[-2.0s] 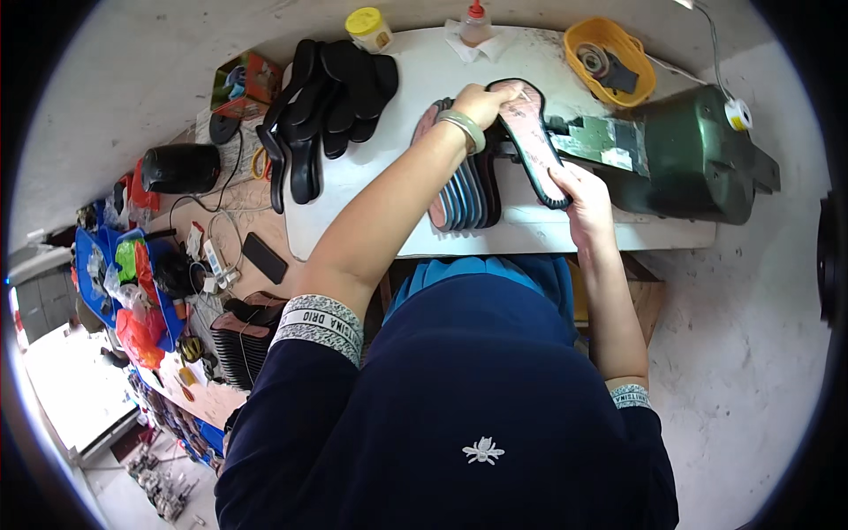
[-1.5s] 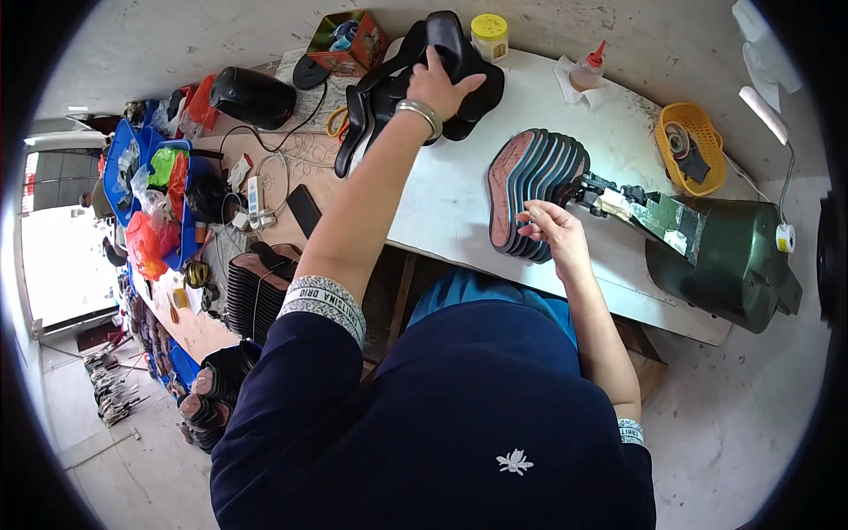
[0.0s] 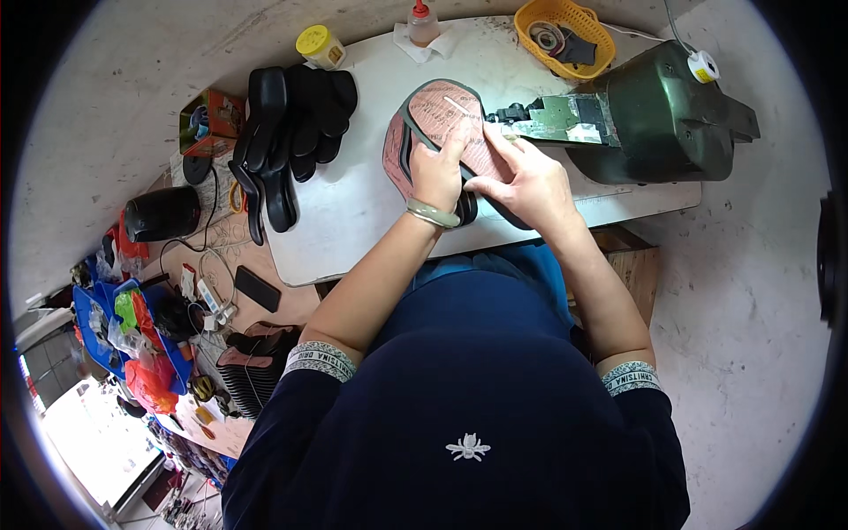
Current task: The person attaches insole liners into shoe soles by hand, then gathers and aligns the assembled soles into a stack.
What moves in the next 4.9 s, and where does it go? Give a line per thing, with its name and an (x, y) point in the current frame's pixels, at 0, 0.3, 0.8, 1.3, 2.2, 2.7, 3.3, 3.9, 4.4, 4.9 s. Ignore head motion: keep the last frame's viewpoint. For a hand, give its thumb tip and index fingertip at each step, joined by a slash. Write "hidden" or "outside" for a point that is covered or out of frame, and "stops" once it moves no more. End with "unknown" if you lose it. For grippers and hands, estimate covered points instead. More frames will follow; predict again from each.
black-edged insole with pink underside: (464, 143) (488, 135) (476, 117) (443, 121) (502, 187) (488, 145) (468, 129) (450, 127) (443, 142) (458, 169)
left hand: (467, 130)/(463, 123) (475, 107)/(466, 108) (496, 124)/(492, 101) (468, 113)/(460, 107) (485, 129)/(465, 131) (469, 88)/(442, 88) (441, 66)/(415, 58) (465, 117)/(471, 106) (456, 122)/(455, 107) (460, 132)/(448, 109)
right hand: (479, 180)/(497, 127) (528, 156)/(530, 139) (489, 144)/(475, 157) (491, 129)/(478, 151) (513, 229)/(499, 225) (487, 215)/(472, 211) (490, 174)/(472, 178) (499, 136)/(483, 146) (499, 137)/(488, 153) (504, 138)/(492, 154)

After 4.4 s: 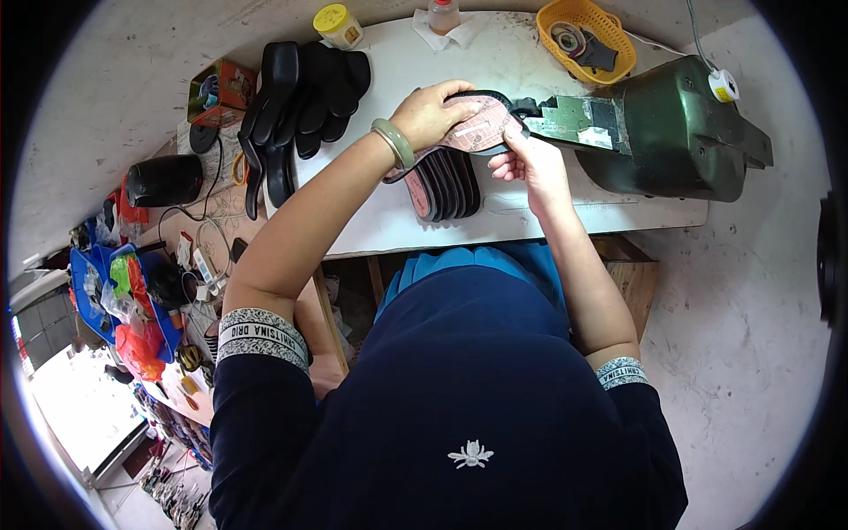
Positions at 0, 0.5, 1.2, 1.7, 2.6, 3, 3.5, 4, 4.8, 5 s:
black-edged insole with pink underside: (453, 130) (465, 159) (496, 148) (506, 134) (333, 167) stops
black-edged insole with pink underside: (413, 185) (413, 185) (413, 185) (413, 185) (413, 185) (405, 152) (442, 167) (466, 137) (490, 106) (485, 100)
left hand: (469, 112)/(470, 97) (472, 123)/(462, 98) (478, 101)/(450, 94) (476, 86)/(454, 94) (384, 153)/(355, 128) (424, 167)/(393, 148) (447, 172)/(454, 166) (467, 128)/(472, 122) (517, 94)/(515, 65) (501, 109)/(504, 89)
right hand: (511, 132)/(497, 146) (516, 133)/(502, 147) (517, 189)/(509, 176) (543, 171)/(533, 160) (445, 196)/(443, 196) (431, 173)/(431, 172) (472, 170)/(466, 160) (474, 184)/(497, 143) (505, 144)/(486, 159) (500, 130)/(483, 149)

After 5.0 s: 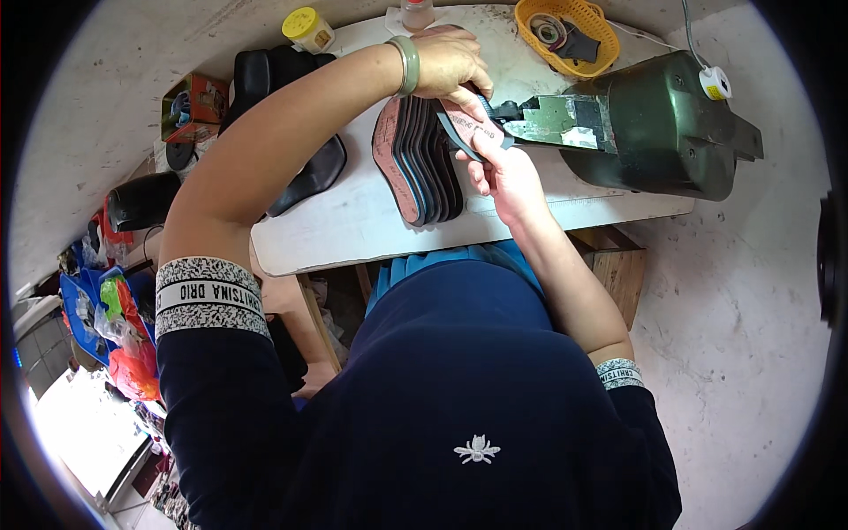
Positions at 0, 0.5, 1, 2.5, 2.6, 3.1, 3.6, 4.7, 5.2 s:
black-edged insole with pink underside: (464, 109) (426, 129) (452, 195) (463, 128) (459, 125) (443, 127) (434, 140) (485, 142) (441, 130)
left hand: (481, 112)/(484, 90) (465, 116)/(466, 106) (468, 125)/(464, 105) (474, 86)/(466, 67) (477, 115)/(481, 100) (458, 116)/(464, 103) (449, 113)/(437, 98) (462, 91)/(432, 99) (398, 70)/(428, 82)
right hand: (480, 135)/(463, 155) (495, 124)/(478, 148) (498, 131)/(482, 150) (486, 143)/(472, 155) (486, 139)/(474, 153) (493, 129)/(481, 143) (487, 131)/(475, 147) (509, 169)/(500, 164) (460, 161)/(451, 163)

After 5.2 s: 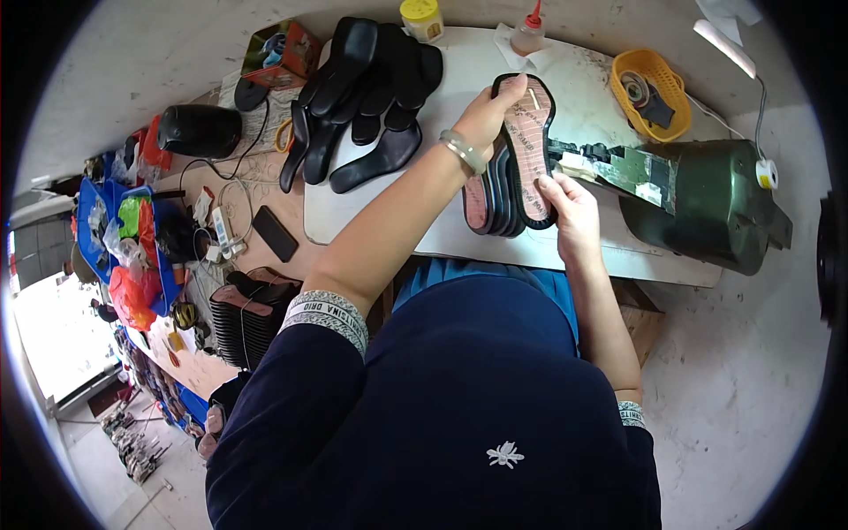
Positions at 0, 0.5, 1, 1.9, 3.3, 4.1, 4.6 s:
black-edged insole with pink underside: (529, 148) (343, 63) stops
black-edged insole with pink underside: (474, 192) (474, 192) (471, 181) (560, 169) (532, 204) (557, 160) (551, 148)
left hand: (511, 82)/(530, 102) (417, 101)/(368, 66) (462, 168)/(454, 162) (549, 135)/(546, 132) (566, 146)/(548, 140) (545, 80)/(522, 82) (560, 137)/(568, 121)
right hand: (543, 181)/(533, 180) (490, 204)/(484, 200) (485, 188)/(488, 175) (557, 191)/(579, 156) (575, 212)/(554, 217) (541, 219)/(527, 215) (565, 178)/(549, 181)

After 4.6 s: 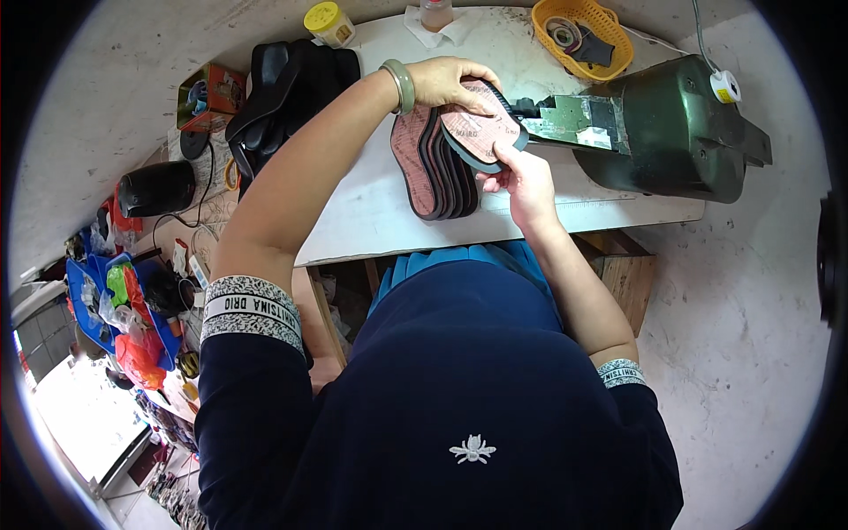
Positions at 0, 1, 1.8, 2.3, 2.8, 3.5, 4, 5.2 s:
black-edged insole with pink underside: (473, 119) (458, 157) (500, 136) (437, 118) (304, 104) stops
black-edged insole with pink underside: (409, 159) (409, 159) (409, 159) (409, 159) (391, 165) (410, 193) (466, 141) (432, 125)
left hand: (486, 105)/(494, 85) (473, 126)/(462, 98) (478, 84)/(451, 89) (414, 76)/(445, 88) (407, 144)/(379, 128) (429, 173)/(437, 171) (460, 103)/(468, 106) (484, 113)/(483, 103)
right hand: (501, 146)/(485, 152) (508, 138)/(495, 148) (529, 177)/(520, 168) (453, 164)/(445, 160) (441, 179)/(439, 171) (456, 182)/(453, 164) (483, 159)/(503, 124) (515, 126)/(499, 147)

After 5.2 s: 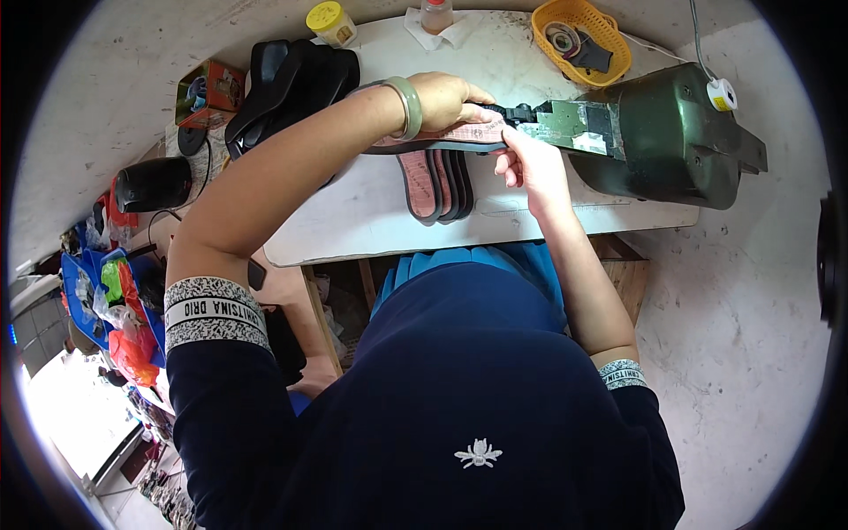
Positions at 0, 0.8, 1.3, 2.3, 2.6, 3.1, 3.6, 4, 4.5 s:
black-edged insole with pink underside: (431, 130) (506, 178) (481, 141) (451, 137) (449, 152) (482, 173) (496, 152) (480, 134) (270, 108)
left hand: (482, 117)/(481, 107) (487, 111)/(465, 116) (461, 61)/(437, 68) (470, 122)/(471, 107) (463, 122)/(455, 106) (479, 130)/(459, 108) (484, 95)/(448, 95) (469, 72)/(469, 90) (332, 91)/(300, 80)
right hand: (511, 131)/(495, 151) (490, 239)/(478, 221) (487, 187)/(474, 175) (504, 137)/(491, 152) (497, 137)/(485, 153) (501, 176)/(489, 177) (517, 182)/(509, 172) (513, 162)/(504, 153) (430, 190)/(425, 184)

